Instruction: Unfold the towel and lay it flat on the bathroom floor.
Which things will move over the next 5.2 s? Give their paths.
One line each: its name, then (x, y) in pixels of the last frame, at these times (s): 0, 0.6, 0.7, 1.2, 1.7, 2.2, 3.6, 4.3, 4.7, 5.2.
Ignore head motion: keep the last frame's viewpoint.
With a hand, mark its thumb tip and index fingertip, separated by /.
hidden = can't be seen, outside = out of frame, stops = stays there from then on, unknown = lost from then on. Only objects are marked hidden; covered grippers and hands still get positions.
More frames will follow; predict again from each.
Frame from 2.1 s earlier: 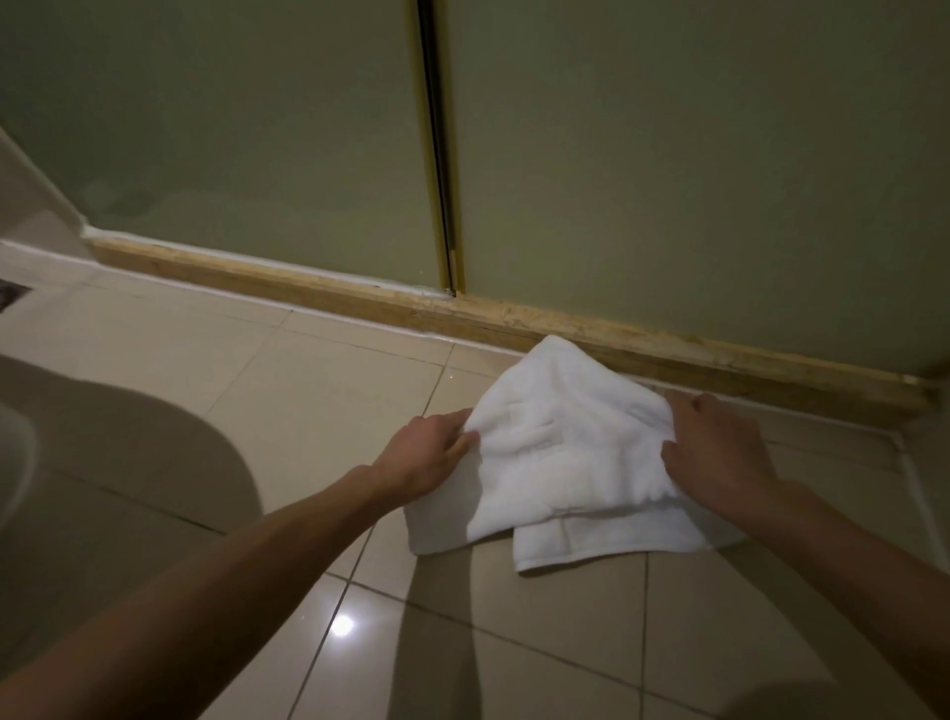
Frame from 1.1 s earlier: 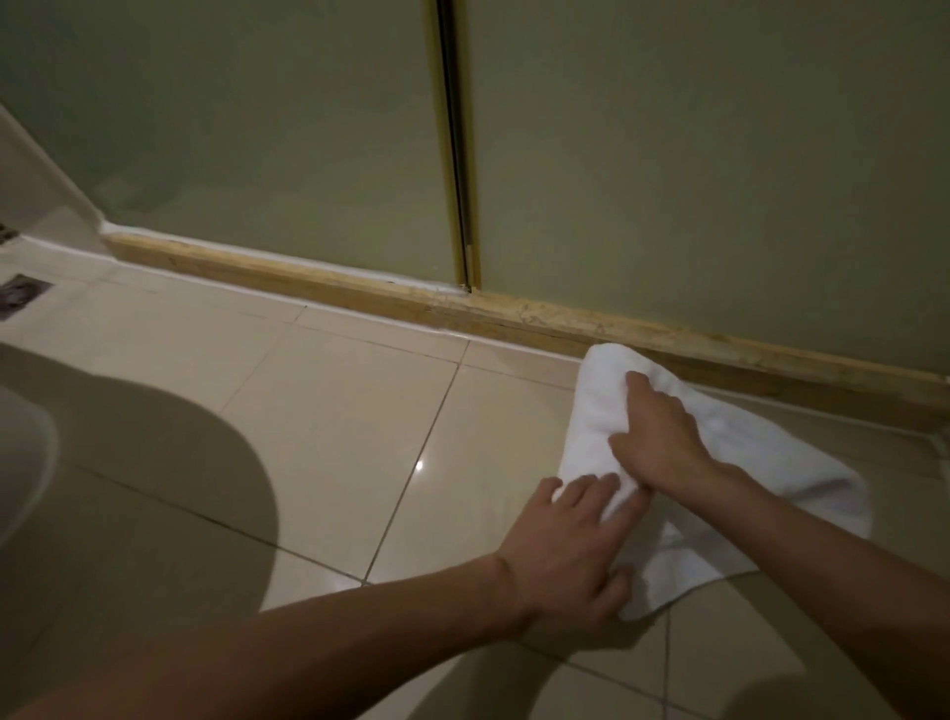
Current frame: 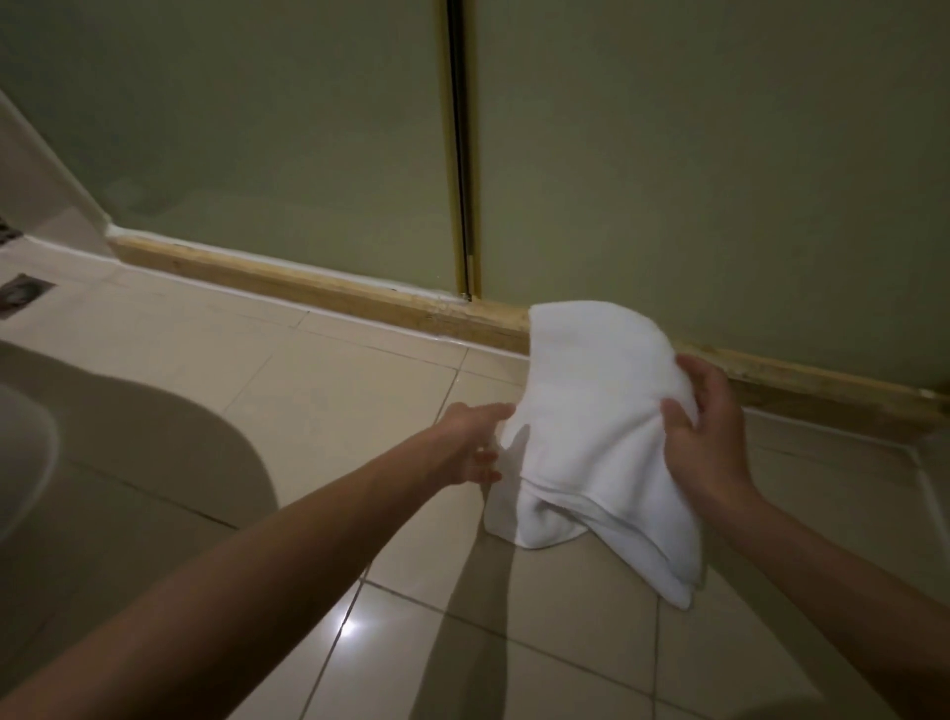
white towel: (601, 438) (644, 458) (641, 462) (632, 452) (634, 443) (622, 477) (629, 491) (630, 542) (628, 552) (614, 550)
left hand: (519, 414)/(506, 425) (582, 436)/(579, 435) (575, 418)/(589, 435) (489, 370)/(501, 377) (385, 335)/(394, 339) (408, 388)/(404, 383) (540, 401)/(513, 401) (495, 462)/(468, 457) (574, 481)/(557, 432) (565, 496)/(567, 458)
right hand: (667, 405)/(673, 358) (556, 471)/(582, 409) (552, 463)/(585, 410) (777, 372)/(776, 373) (930, 416)/(943, 420) (846, 461)/(883, 444) (722, 399)/(732, 413) (789, 463)/(800, 468) (675, 435)/(647, 380) (614, 419)/(598, 406)

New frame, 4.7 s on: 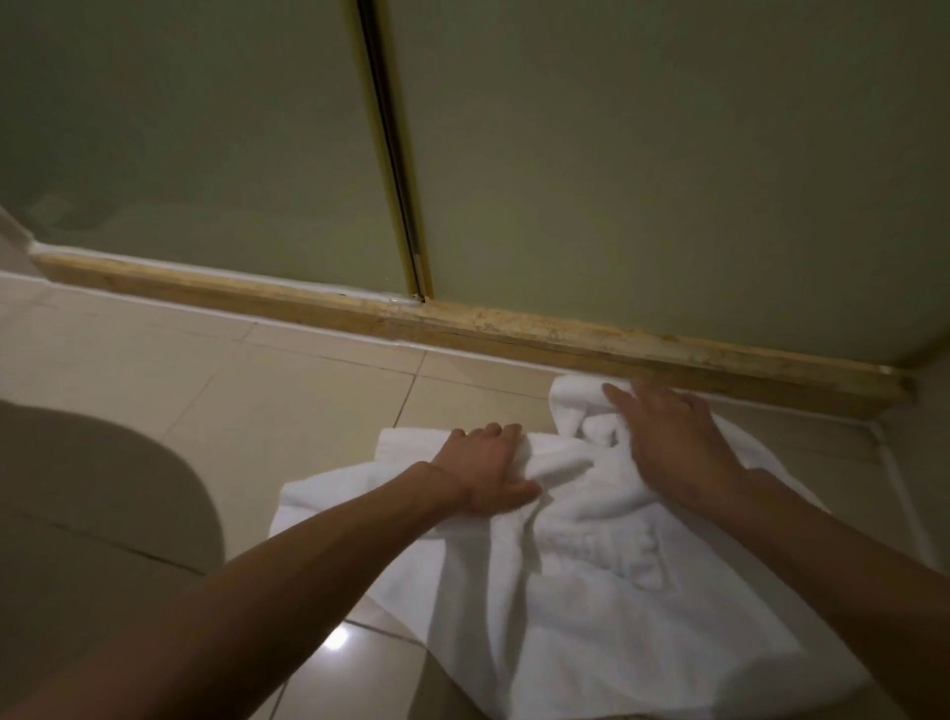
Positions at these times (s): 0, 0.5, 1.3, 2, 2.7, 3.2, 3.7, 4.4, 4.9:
white towel: (594, 557) (580, 556) (579, 559) (585, 559) (571, 556) (527, 549) (526, 556) (535, 559) (554, 564)
left hand: (536, 485)/(519, 435) (528, 502)/(529, 461) (480, 516)/(482, 476) (541, 428)/(542, 420) (498, 381)/(509, 385) (435, 390)/(432, 379) (403, 390)/(407, 378) (407, 412)/(391, 391) (435, 384)/(436, 371)
right hand: (636, 431)/(605, 375) (574, 418)/(559, 404) (750, 289)/(769, 285) (656, 330)/(660, 336) (653, 352)/(658, 357) (521, 470)/(497, 444) (555, 547)/(514, 517) (609, 469)/(589, 425) (633, 479)/(648, 465)

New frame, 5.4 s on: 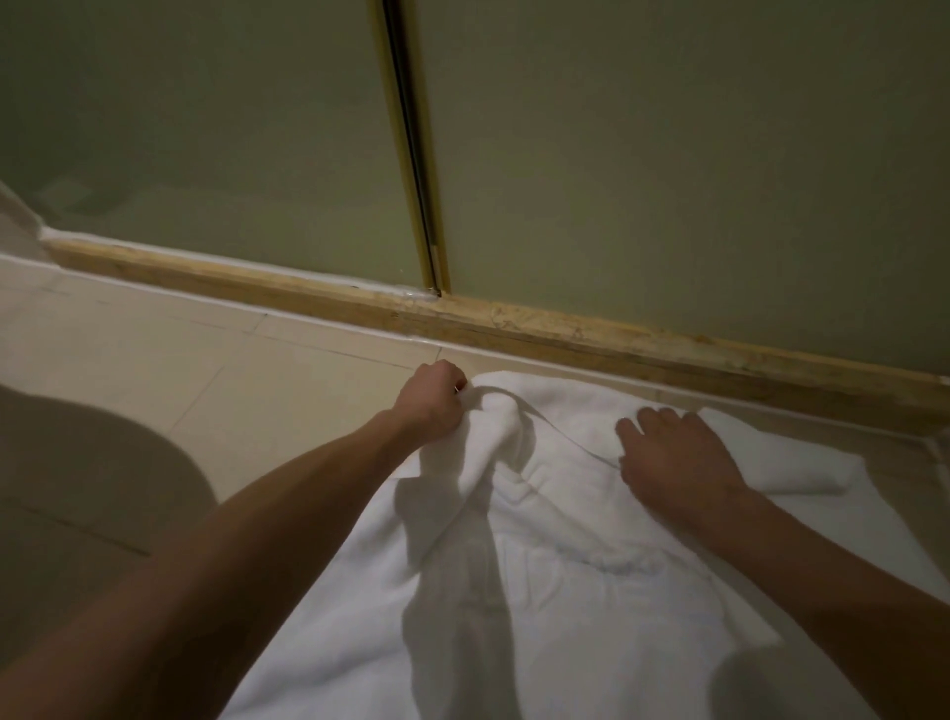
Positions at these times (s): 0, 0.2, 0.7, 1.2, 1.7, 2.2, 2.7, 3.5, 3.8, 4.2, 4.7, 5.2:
white towel: (579, 576) (578, 571) (584, 563) (605, 572) (569, 562) (543, 540) (540, 531) (537, 529) (523, 533) (519, 528) (522, 520) (514, 514)
left hand: (444, 398)/(458, 406) (459, 389)/(469, 405) (500, 374)/(508, 378) (508, 412)/(492, 417) (508, 455)/(490, 449) (515, 467)/(499, 468) (477, 432)/(468, 423) (451, 401)/(445, 362) (453, 356)/(445, 371) (422, 375)/(420, 362) (439, 407)/(411, 361) (432, 397)/(417, 354)
right hand: (626, 454)/(625, 435) (619, 463)/(616, 436) (668, 460)/(661, 446) (772, 486)/(780, 495) (524, 402)/(506, 391) (521, 414)/(515, 421) (515, 359)/(495, 358) (525, 366)/(502, 347) (493, 362)/(478, 367) (489, 364)/(477, 356) (449, 426)/(454, 384) (426, 434)/(446, 382)

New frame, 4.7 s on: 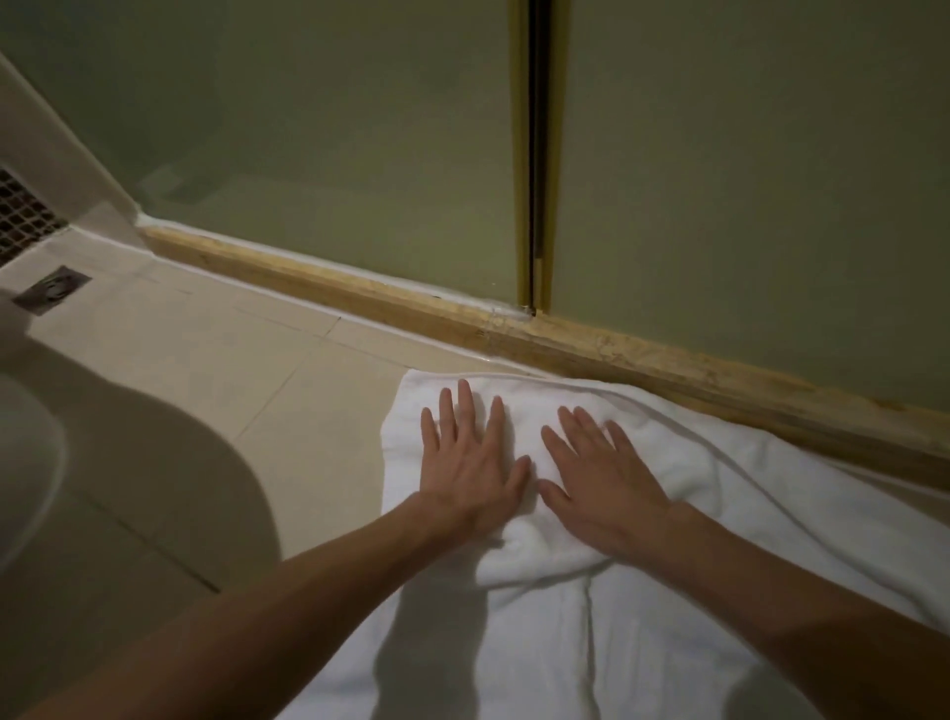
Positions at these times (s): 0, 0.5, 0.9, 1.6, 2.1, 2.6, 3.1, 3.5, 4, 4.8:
white towel: (623, 609) (612, 597) (638, 616) (661, 656) (684, 679) (698, 666) (690, 642) (682, 638) (679, 638) (675, 634)
left hand: (527, 450)/(495, 389) (517, 434)/(501, 380) (574, 496)/(553, 426) (584, 497)/(573, 428) (734, 555)/(743, 474) (815, 537)/(853, 462) (920, 603)/(937, 518) (934, 641)/outside (872, 686)/(916, 605) (930, 667)/outside
right hand: (537, 474)/(542, 421) (509, 481)/(535, 418) (595, 514)/(592, 450) (631, 564)/(649, 486) (724, 589)/(742, 522) (908, 620)/(922, 541) outside outside outside outside

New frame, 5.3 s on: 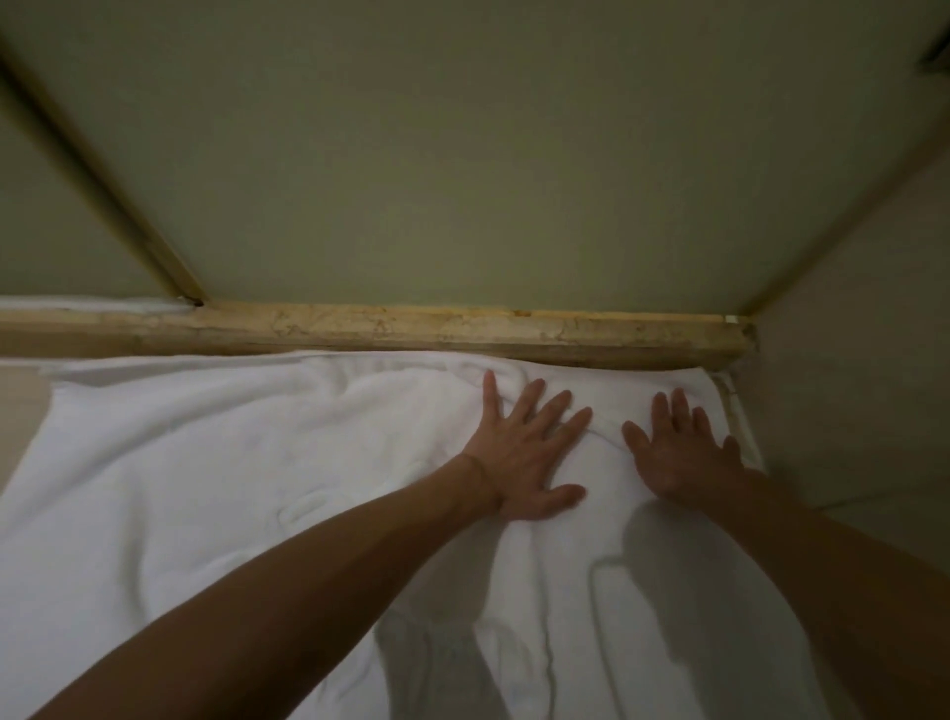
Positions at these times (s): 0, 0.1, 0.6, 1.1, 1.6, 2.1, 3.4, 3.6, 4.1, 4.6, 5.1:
white towel: (408, 557) (415, 558) (415, 559) (415, 564) (419, 607) (427, 634) (305, 632) (290, 633) (303, 649) (365, 669) (366, 648)
left hand: (584, 483)/(588, 401) (590, 493)/(594, 410) (562, 548)/(571, 464) (549, 536)/(554, 456) (480, 549)/(481, 458) (389, 593)/(391, 496) outside outside outside/(70, 657) outside/(340, 625) outside
right hand: (627, 422)/(657, 392) (637, 432)/(667, 401) (650, 429)/(677, 399) (618, 443)/(649, 402) (576, 464)/(604, 411) (478, 527)/(488, 452) outside outside outside/(95, 667) outside/(350, 660) outside

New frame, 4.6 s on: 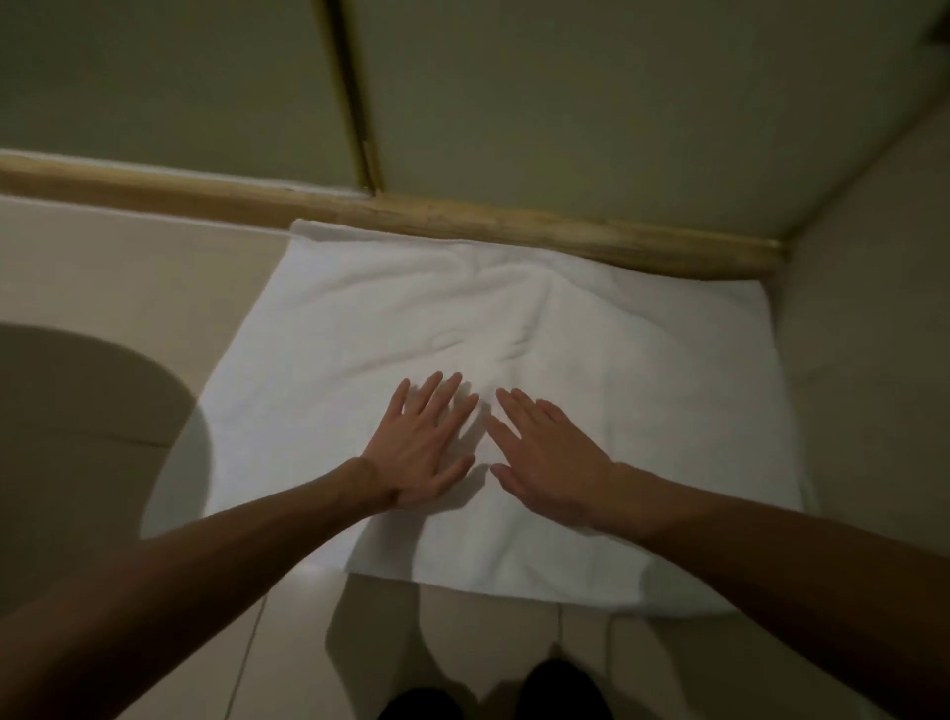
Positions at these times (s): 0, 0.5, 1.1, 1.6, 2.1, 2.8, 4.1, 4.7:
white towel: (497, 408) (492, 407) (525, 405) (523, 407) (521, 409) (516, 404) (526, 415) (514, 371)
left hand: (478, 453)/(480, 388) (686, 555)/(704, 491) (744, 597)/(756, 521) (726, 602)/(746, 526) (738, 608)/(746, 526) (768, 656)/(782, 570) (522, 354)/(514, 309) (513, 315)/(504, 271)
right hand: (489, 460)/(487, 405) (721, 560)/(728, 501) (759, 609)/(780, 539) (744, 660)/(773, 662) (742, 602)/(750, 595) (769, 707)/(772, 638) (576, 405)/(580, 354) (540, 326)/(546, 298)

